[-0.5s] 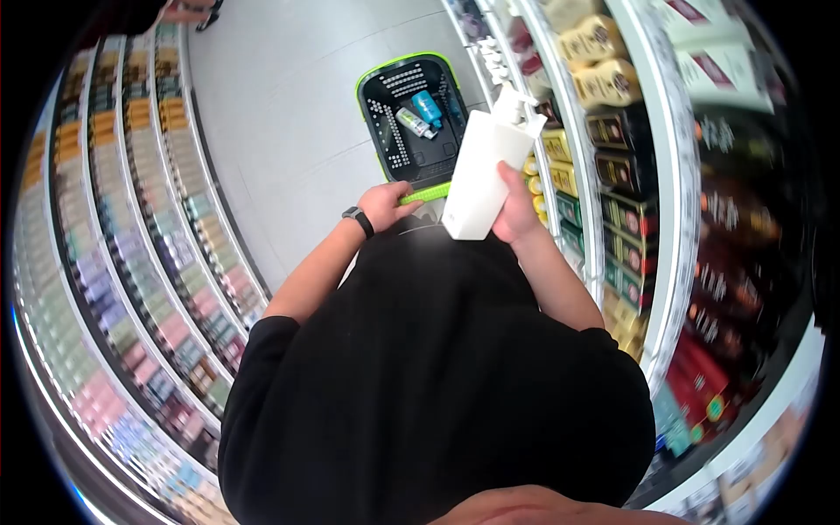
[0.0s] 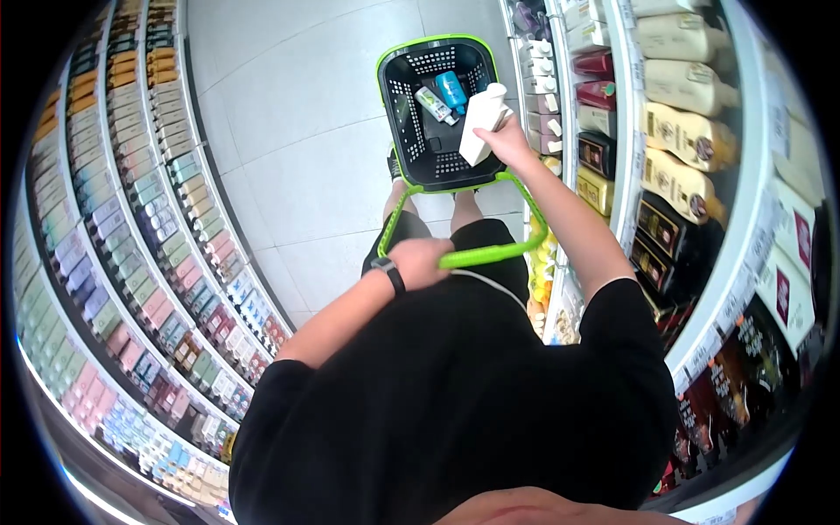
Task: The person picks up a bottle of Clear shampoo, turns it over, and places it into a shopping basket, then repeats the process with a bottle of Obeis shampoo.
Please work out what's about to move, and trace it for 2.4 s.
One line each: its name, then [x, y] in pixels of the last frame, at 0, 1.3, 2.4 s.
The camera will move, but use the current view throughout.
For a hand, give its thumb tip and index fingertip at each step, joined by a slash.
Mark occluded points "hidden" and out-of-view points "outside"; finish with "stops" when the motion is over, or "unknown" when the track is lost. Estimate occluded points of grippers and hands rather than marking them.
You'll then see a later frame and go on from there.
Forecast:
white rectangular pump shampoo bottle: [483, 126] [418, 125] [384, 135]
black shopping basket with green rim and handle: [441, 114] [398, 94] [380, 111]
left hand: [448, 266]/[448, 254] [407, 153]/[420, 152] [421, 247]/[422, 228]
right hand: [476, 131]/[499, 117] [421, 131]/[429, 116] [438, 88]/[442, 84]

